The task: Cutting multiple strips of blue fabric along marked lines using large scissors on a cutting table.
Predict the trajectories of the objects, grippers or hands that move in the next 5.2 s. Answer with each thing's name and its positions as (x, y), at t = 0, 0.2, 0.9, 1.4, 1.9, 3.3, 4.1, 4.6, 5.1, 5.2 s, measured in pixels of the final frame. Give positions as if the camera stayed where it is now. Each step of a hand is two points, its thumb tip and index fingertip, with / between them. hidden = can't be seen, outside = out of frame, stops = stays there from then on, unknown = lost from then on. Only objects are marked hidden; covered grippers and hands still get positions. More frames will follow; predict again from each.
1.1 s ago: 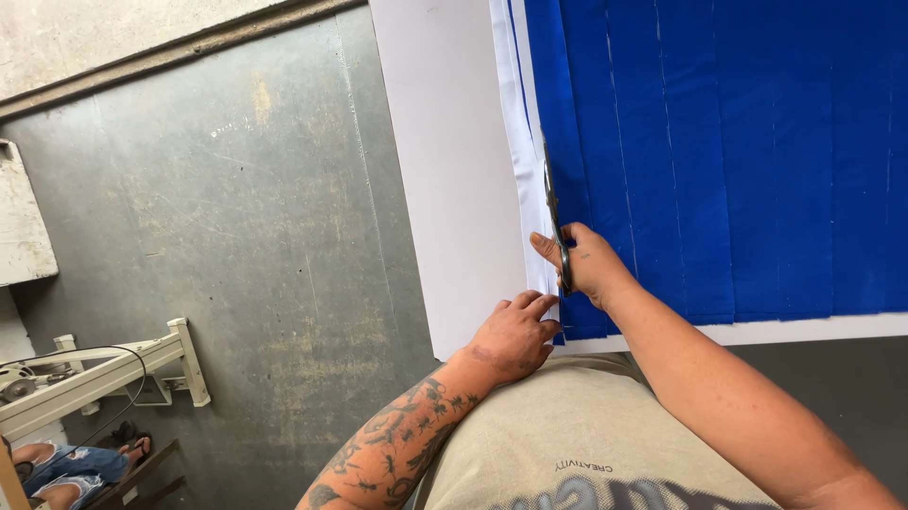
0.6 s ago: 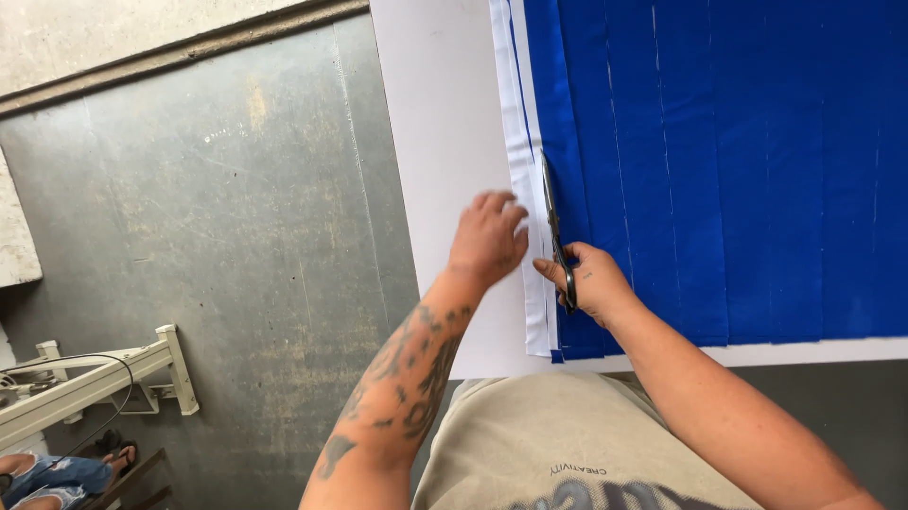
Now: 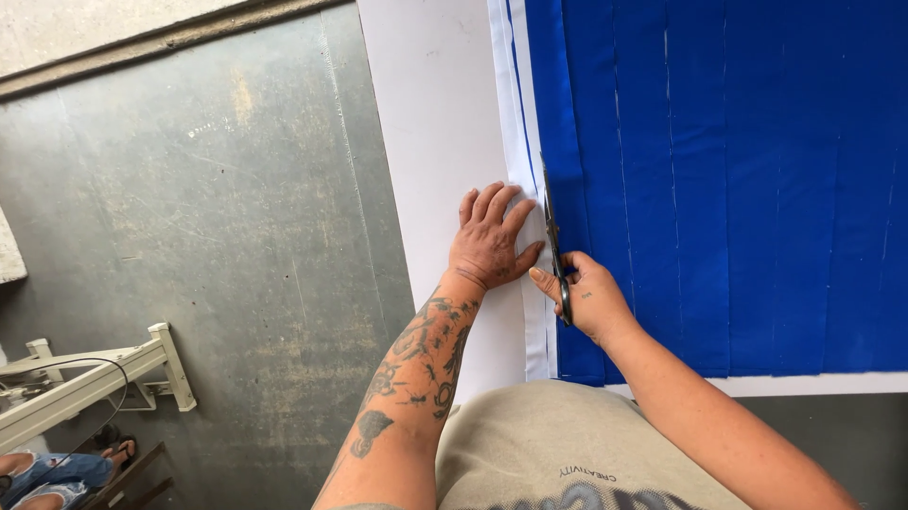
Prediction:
large metal scissors: (555, 244) (553, 242) (548, 213) (544, 181) (539, 148) (529, 75) (524, 45) (519, 9) outside outside
right hand: (530, 269)/(550, 271) (531, 271)/(552, 272) (526, 241)/(546, 245) (521, 212)/(539, 213) (511, 173)/(536, 185) (501, 93)/(527, 116) (494, 61)/(522, 86) (491, 30)/(519, 57) outside/(511, 28) (483, 6)/(511, 29)

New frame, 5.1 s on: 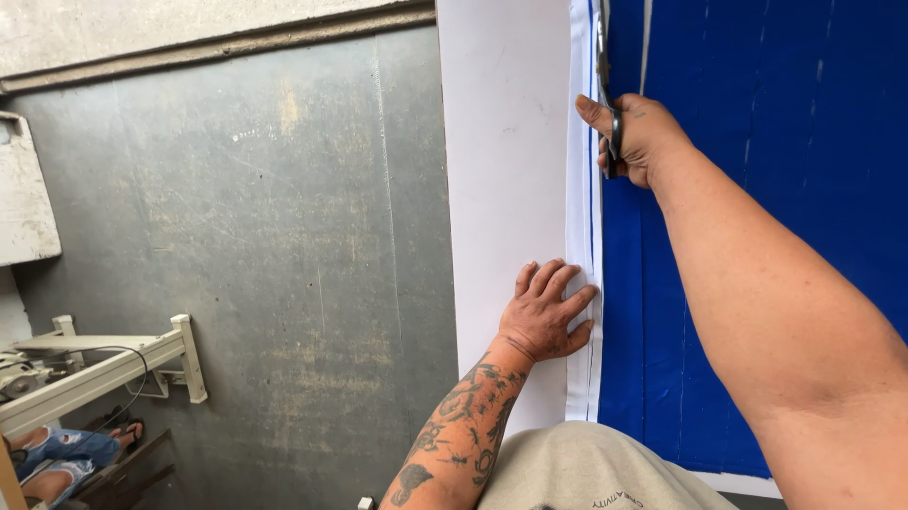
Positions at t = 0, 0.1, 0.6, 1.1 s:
large metal scissors: (607, 85) (606, 86) (610, 66) (675, 367)
right hand: (575, 93)/(593, 116) (572, 97)/(593, 116) (571, 77)/(597, 97) (644, 406)/(666, 386)

